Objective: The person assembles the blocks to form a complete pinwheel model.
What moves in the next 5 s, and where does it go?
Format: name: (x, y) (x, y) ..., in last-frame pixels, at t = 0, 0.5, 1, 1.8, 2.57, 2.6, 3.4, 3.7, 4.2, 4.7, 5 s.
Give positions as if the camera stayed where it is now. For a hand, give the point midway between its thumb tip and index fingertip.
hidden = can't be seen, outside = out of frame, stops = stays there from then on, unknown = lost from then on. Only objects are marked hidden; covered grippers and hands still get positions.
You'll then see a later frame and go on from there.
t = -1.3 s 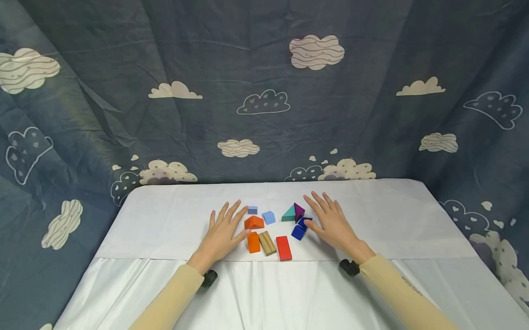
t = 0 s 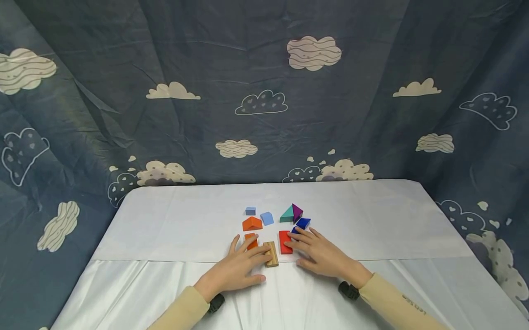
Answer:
natural wood rectangular block: (270, 254) (279, 263) (284, 269) stops
left hand: (277, 266) (285, 276) (289, 281) (289, 277) (292, 262) stops
right hand: (298, 252) (298, 249) (295, 254) (298, 253) (305, 231) (306, 231) (304, 231) (302, 230) (298, 228) (293, 226) (295, 224)

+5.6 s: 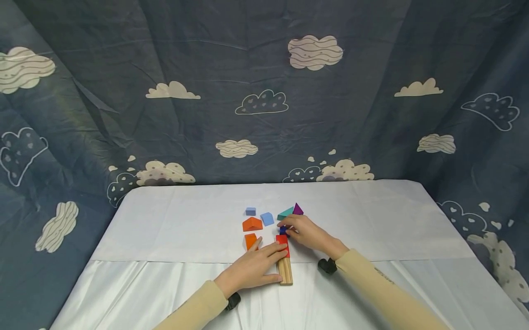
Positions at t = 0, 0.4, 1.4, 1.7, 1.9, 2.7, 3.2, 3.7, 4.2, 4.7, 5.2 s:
purple triangular block: (298, 210) (298, 210) (298, 210) (298, 210) (297, 213) (296, 215) (291, 224) (288, 227) stops
right hand: (289, 229) (286, 228) (290, 225) (302, 213) (305, 210) (305, 213) (303, 221) (299, 224) (297, 224) (301, 216) (299, 208)

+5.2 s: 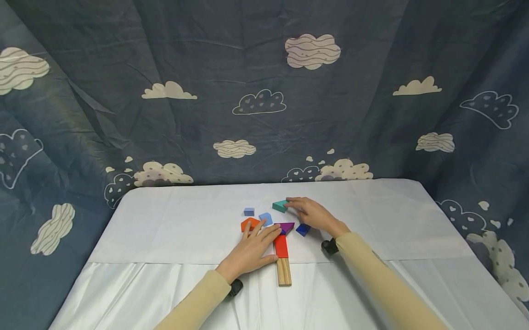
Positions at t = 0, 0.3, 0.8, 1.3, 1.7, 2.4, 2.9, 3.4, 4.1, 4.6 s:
dark blue triangular block: (303, 229) (303, 229) (302, 230) (304, 229) (302, 226) (296, 220) (286, 221) (282, 220) stops
right hand: (298, 208) (299, 206) (308, 223) (310, 228) (312, 222) (305, 214) (294, 216) (290, 216) (289, 216) (294, 205)

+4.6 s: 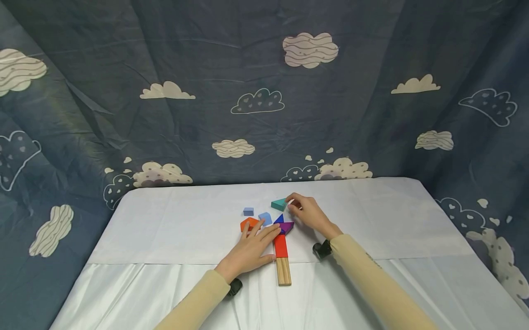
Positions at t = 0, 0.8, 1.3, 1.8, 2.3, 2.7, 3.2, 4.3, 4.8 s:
teal triangular block: (279, 204) (279, 205) (279, 210) (278, 213) stops
right hand: (293, 205) (291, 202) (290, 205) (286, 209) (283, 212) (283, 213) (282, 213) (288, 211) (294, 215)

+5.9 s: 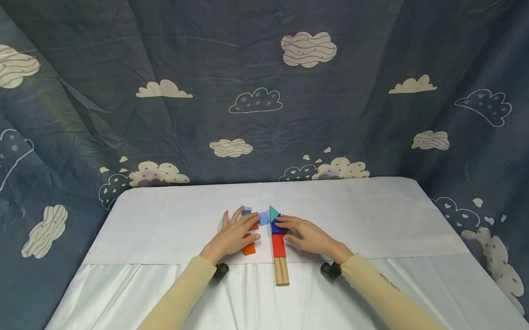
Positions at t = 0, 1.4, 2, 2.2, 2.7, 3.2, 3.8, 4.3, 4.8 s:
left hand: (268, 224) (271, 216) (273, 214) (274, 212) (269, 214) (269, 218) (266, 216) (253, 219) (255, 225)

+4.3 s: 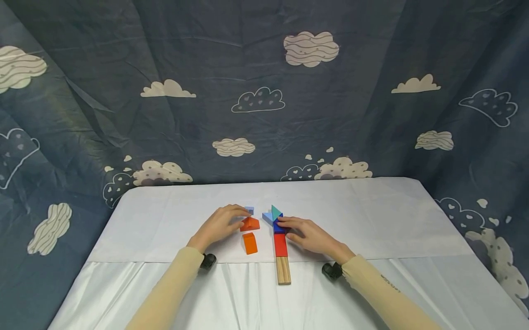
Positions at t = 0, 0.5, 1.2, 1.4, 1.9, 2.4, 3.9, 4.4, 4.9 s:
orange triangular block: (250, 224) (250, 224) (252, 224) (252, 224) (255, 224) (257, 224) (262, 223) stops
left hand: (255, 219) (257, 225) (259, 226) (259, 224) (261, 221) (264, 220) (264, 228) stops

